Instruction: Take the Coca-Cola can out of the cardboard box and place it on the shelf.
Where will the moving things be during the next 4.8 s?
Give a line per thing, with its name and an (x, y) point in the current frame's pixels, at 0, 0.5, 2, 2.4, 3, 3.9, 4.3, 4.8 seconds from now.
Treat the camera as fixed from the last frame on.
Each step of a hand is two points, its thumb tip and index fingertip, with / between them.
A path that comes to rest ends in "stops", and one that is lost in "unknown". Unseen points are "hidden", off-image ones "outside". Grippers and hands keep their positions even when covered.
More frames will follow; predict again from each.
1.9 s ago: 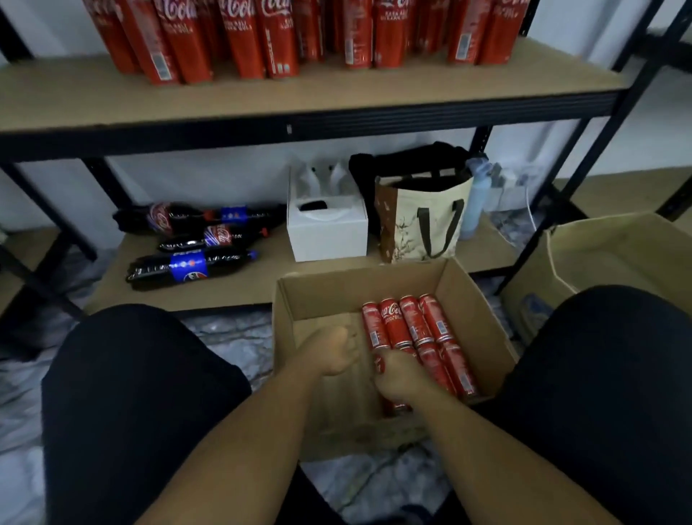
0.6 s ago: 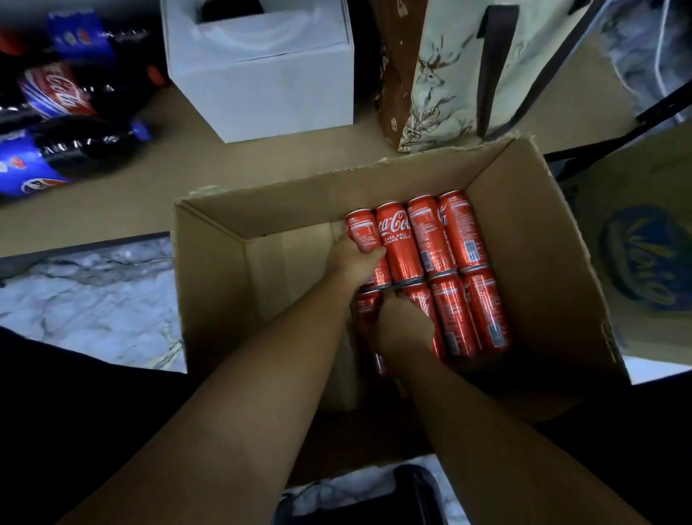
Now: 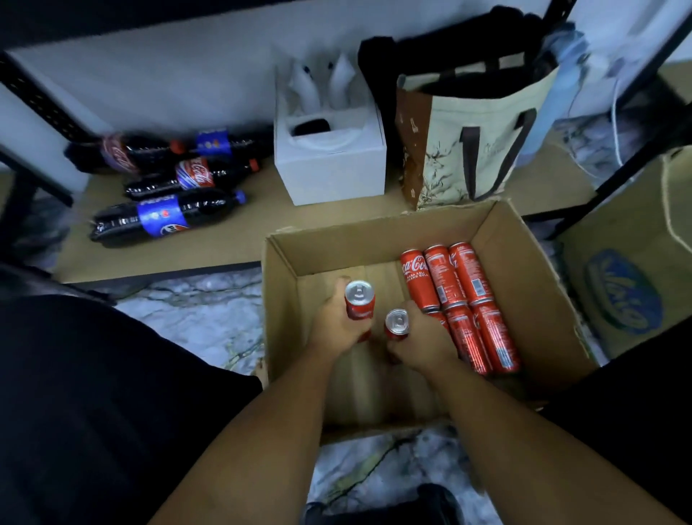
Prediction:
red Coca-Cola can: (359, 306) (354, 326) outside outside outside outside outside outside
red Coca-Cola can: (397, 330) (383, 325) outside outside outside outside outside outside
left hand: (372, 323)/(357, 292) (360, 343)/(351, 315) unknown
right hand: (391, 345)/(400, 322) (375, 345)/(381, 314) unknown

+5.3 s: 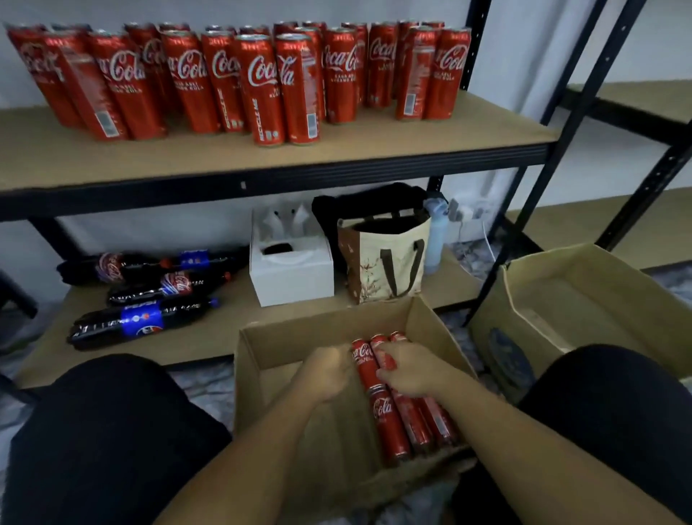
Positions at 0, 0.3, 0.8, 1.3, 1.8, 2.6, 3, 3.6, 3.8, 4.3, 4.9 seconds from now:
red Coca-Cola can: (368, 365) (368, 365) (367, 358) (338, 367) (331, 379) (304, 412) (300, 417) (278, 346) (254, 288) (112, 96) (136, 106)
red Coca-Cola can: (389, 424) (389, 424) (383, 414) (360, 427) (362, 412) (329, 414) (326, 414) (313, 341) (299, 274) (179, 101) (187, 108)
left hand: (350, 368)/(350, 355) (352, 395)/(350, 379) (370, 378)/(372, 359) (350, 365)/(326, 358) (344, 389)/(328, 363) (312, 434)/(306, 398) (308, 437)/(303, 405) (289, 356)/(284, 317) (269, 293)/(250, 245) (112, 45)/outside (154, 130)/(130, 101)
right hand: (380, 368)/(378, 351) (373, 409)/(379, 398) (372, 407)/(380, 398) (350, 417)/(366, 399) (350, 414)/(362, 397) (325, 434)/(330, 400) (321, 437)/(324, 406) (304, 349)/(314, 316) (291, 273)/(300, 237) (150, 42)/(160, 1) (174, 121)/(177, 78)

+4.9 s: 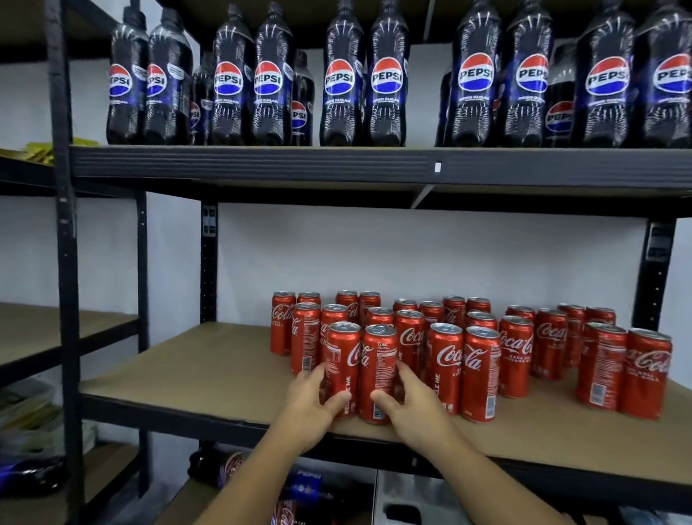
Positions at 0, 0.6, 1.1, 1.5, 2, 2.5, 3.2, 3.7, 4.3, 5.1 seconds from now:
left hand: (351, 391)/(337, 360) (335, 379)/(323, 356) (344, 422)/(338, 400) outside/(458, 521) outside outside outside outside outside outside
right hand: (372, 390)/(381, 353) (373, 404)/(378, 373) (394, 438)/(396, 403) outside outside outside outside outside outside outside

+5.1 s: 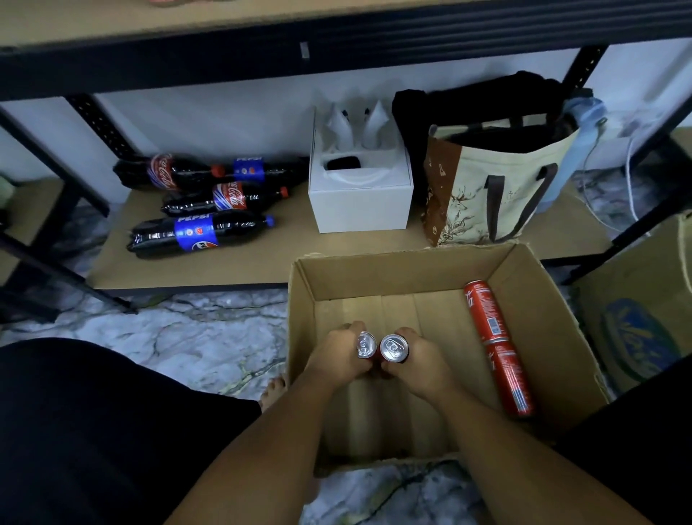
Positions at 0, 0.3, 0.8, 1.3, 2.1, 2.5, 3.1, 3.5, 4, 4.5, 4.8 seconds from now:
red Coca-Cola can: (365, 347) (348, 316) (11, 58) outside outside outside outside outside stops
red Coca-Cola can: (394, 352) (385, 312) outside outside outside outside outside outside stops
left hand: (371, 365)/(362, 345) (355, 331)/(355, 299) (17, 37)/outside outside outside outside outside outside (42, 42)/(59, 52) (398, 204)/(396, 164) (502, 291)/(496, 257)
right hand: (386, 369)/(394, 349) (378, 323)/(391, 291) outside outside outside outside outside outside (65, 56)/(67, 7) (433, 221)/(431, 157) (558, 315)/(557, 268)

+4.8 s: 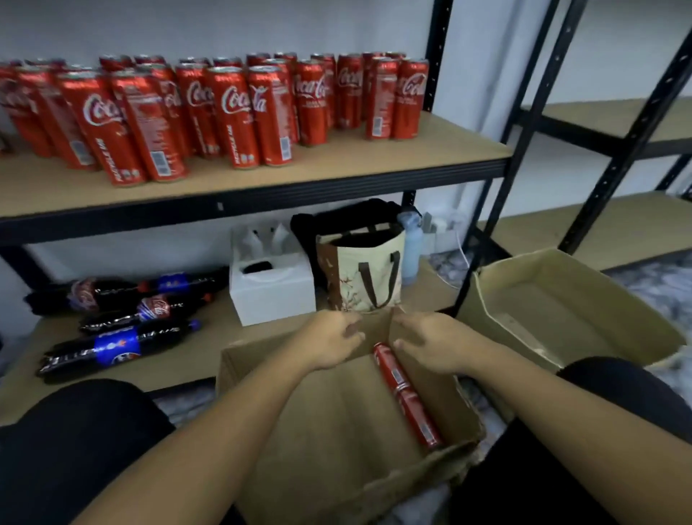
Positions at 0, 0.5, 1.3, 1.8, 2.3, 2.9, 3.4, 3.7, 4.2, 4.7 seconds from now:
red Coca-Cola can: (390, 368) (390, 368) (364, 376) (347, 380) (299, 401) (290, 419) (280, 413) (253, 375) (81, 247) outside
red Coca-Cola can: (419, 420) (419, 420) (379, 420) (374, 415) (321, 396) (312, 412) (303, 403) (284, 368) (130, 230) outside
left hand: (365, 332)/(362, 313) (386, 370)/(387, 360) (359, 368)/(344, 368) (357, 379)/(341, 363) (306, 415)/(294, 388) (296, 436)/(288, 413) (291, 426)/(278, 410) (266, 384)/(259, 356) (110, 244)/(70, 197) outside
right hand: (396, 339)/(395, 313) (410, 392)/(417, 396) (367, 420)/(387, 399) (364, 419)/(378, 402) (317, 415)/(322, 394) (309, 431)/(312, 408) (303, 424)/(307, 405) (280, 380)/(286, 342) (133, 231)/(137, 182) outside

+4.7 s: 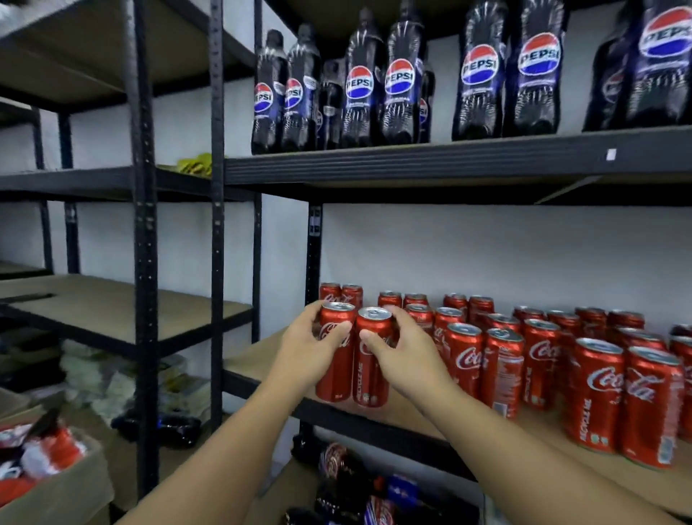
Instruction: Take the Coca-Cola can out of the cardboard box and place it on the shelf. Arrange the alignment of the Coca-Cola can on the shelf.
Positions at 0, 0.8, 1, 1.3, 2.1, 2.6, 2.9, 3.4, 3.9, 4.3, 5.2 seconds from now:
red Coca-Cola can: (335, 351) (330, 331) (328, 330) (328, 328) (334, 336) (334, 336) (334, 336) hidden hidden hidden hidden
red Coca-Cola can: (372, 356) (357, 338) (354, 336) (354, 335) (361, 340) (361, 340) (361, 340) hidden hidden hidden hidden
left hand: (347, 322)/(336, 299) (332, 352)/(325, 333) (328, 349)/(325, 339) (334, 361)/(328, 354) (468, 494)/(461, 450) outside outside outside outside outside outside
right hand: (364, 328)/(381, 301) (358, 363)/(367, 342) (354, 361)/(365, 348) (356, 374)/(362, 355) (535, 517)/(516, 456) outside outside outside outside unknown

